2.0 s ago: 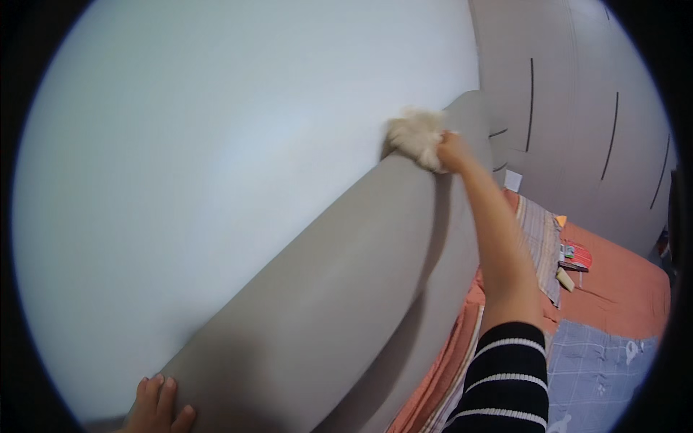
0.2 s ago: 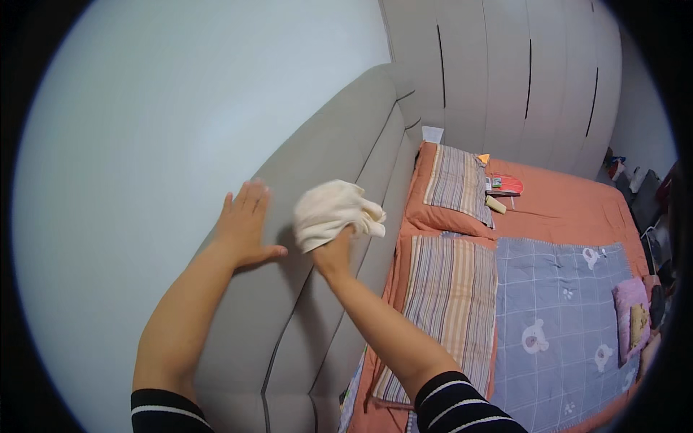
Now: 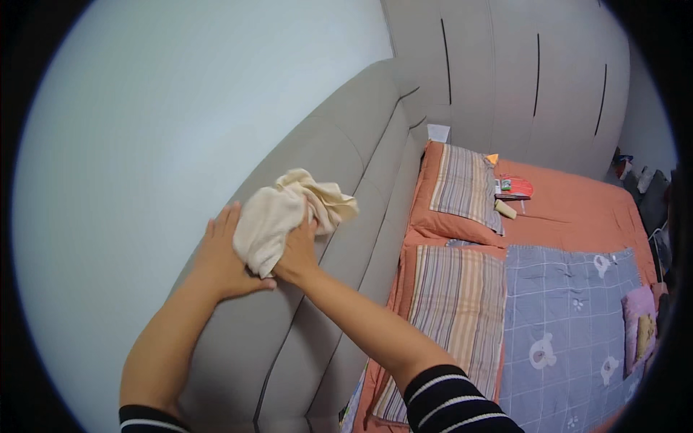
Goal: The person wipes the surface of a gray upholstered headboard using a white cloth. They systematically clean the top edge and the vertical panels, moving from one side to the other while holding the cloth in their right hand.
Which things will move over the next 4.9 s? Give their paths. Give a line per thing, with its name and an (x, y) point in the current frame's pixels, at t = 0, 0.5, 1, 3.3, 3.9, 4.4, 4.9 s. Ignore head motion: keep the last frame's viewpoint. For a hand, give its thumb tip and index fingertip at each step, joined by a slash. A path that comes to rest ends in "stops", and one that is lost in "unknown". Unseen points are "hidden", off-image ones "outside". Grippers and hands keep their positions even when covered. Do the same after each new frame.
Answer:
white cloth: (286, 214) (384, 156) (320, 283) (377, 281) (405, 226) (344, 368) (386, 234)
left hand: (275, 283)/(245, 209) (266, 292)/(241, 218) (263, 292)/(240, 218) unknown
right hand: (264, 234)/(284, 196) (375, 153)/(377, 153) (308, 287)/(309, 260) (375, 262)/(379, 258) (400, 201)/(401, 201) (351, 345)/(349, 341) (394, 226)/(394, 225)

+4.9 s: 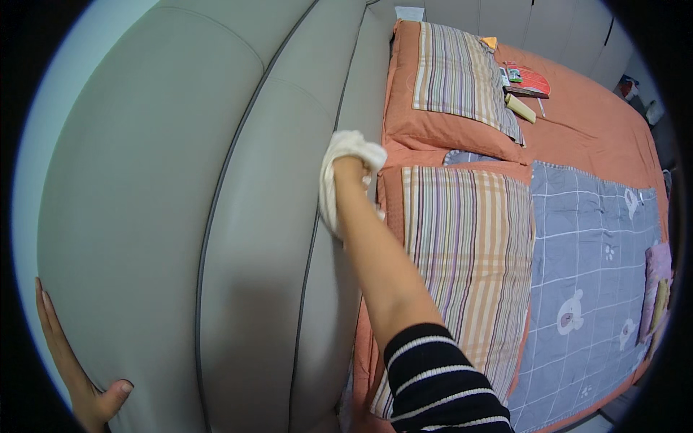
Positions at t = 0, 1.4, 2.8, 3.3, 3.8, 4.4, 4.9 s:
white cloth: (346, 157) outside (257, 395) (303, 94) (254, 275) (351, 106) (328, 319)
right hand: (357, 143)/(357, 139) outside (242, 421)/(244, 392) (285, 108)/(296, 95) (250, 317)/(247, 299) (329, 115)/(340, 113) (317, 349)/(312, 324)

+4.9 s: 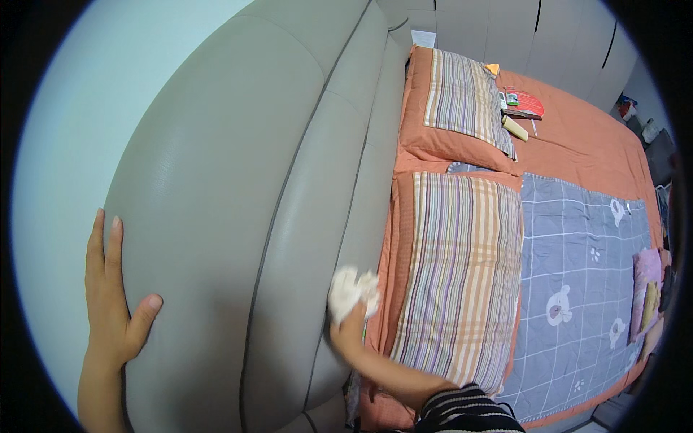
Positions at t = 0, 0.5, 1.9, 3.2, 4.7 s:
white cloth: (351, 291) (375, 194) (253, 14) (194, 67) (257, 35)
right hand: (338, 320)/(337, 295) (361, 206)/(369, 192) (223, 34)/(239, 23) (228, 89)/(194, 86) (259, 77)/(232, 56)

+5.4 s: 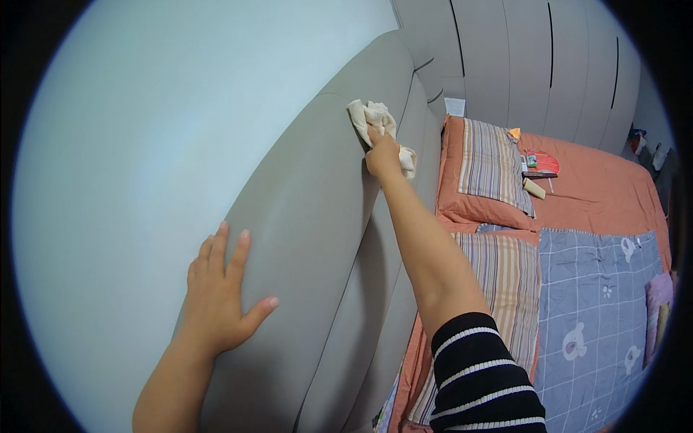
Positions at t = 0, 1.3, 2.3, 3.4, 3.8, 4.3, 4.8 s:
white cloth: (376, 124) (320, 229) (316, 270) (389, 200) (388, 205) (361, 272) (390, 200)
right hand: (375, 153)/(364, 129) (307, 273)/(302, 244) (307, 308)/(300, 295) (383, 219)/(387, 208) (371, 219)/(378, 219) (355, 282)/(367, 269) (377, 210)/(387, 212)

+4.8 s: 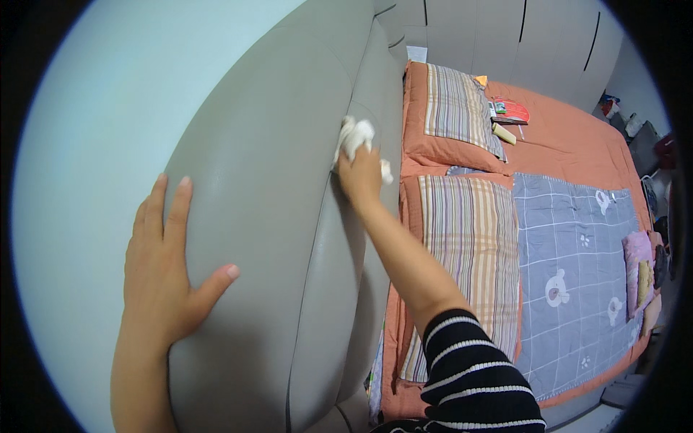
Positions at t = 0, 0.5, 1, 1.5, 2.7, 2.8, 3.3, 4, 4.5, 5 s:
white cloth: (356, 140) (337, 210) (355, 122) (376, 143) (400, 138) (394, 129) (368, 269) (352, 143) (357, 281) (390, 163)
left hand: (216, 272)/(184, 182) (223, 272)/(175, 191) (222, 273)/(176, 189) (233, 279)/(173, 190) (231, 279)/(175, 189) (226, 272)/(181, 185) (235, 273)/(181, 184) (224, 275)/(179, 190) (210, 278)/(165, 196) (217, 282)/(169, 194)
right hand: (342, 151)/(353, 153) (337, 222)/(342, 205) (343, 135)/(351, 125) (377, 144)/(381, 125) (399, 141)/(396, 139) (390, 132)/(386, 141) (354, 281)/(366, 263) (343, 161)/(352, 147) (366, 301)/(366, 263) (379, 178)/(388, 172)

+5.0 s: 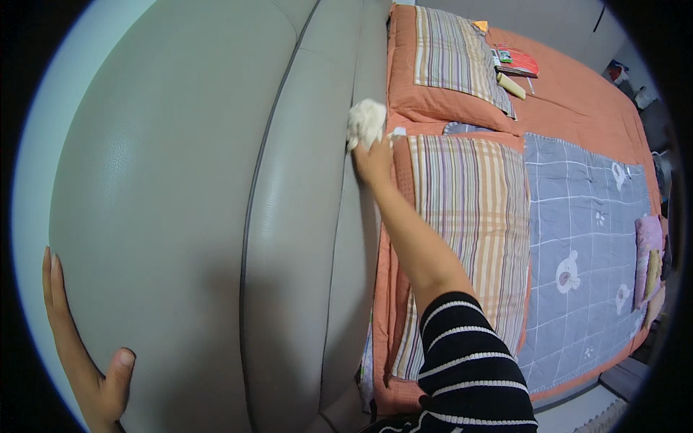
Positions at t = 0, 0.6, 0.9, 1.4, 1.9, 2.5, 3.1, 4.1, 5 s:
white cloth: (367, 122) (380, 233) (393, 136) (366, 336) (305, 122) (291, 197) (250, 286) (305, 301) (296, 170)
left hand: (133, 352)/(62, 264) (128, 354)/(60, 275) (123, 350)/(55, 267) (134, 340)/(65, 262) (135, 338)/(61, 253) (138, 336)/(68, 255) (132, 334)/(62, 255) (136, 341)/(61, 252) (134, 336)/(62, 254)
right hand: (354, 142)/(366, 134) (370, 248)/(379, 225) (387, 142)/(387, 151) (359, 338)/(360, 328) (282, 159)/(301, 141) (281, 230)/(304, 172) (240, 326)/(248, 284) (299, 327)/(315, 283) (303, 210)/(306, 176)

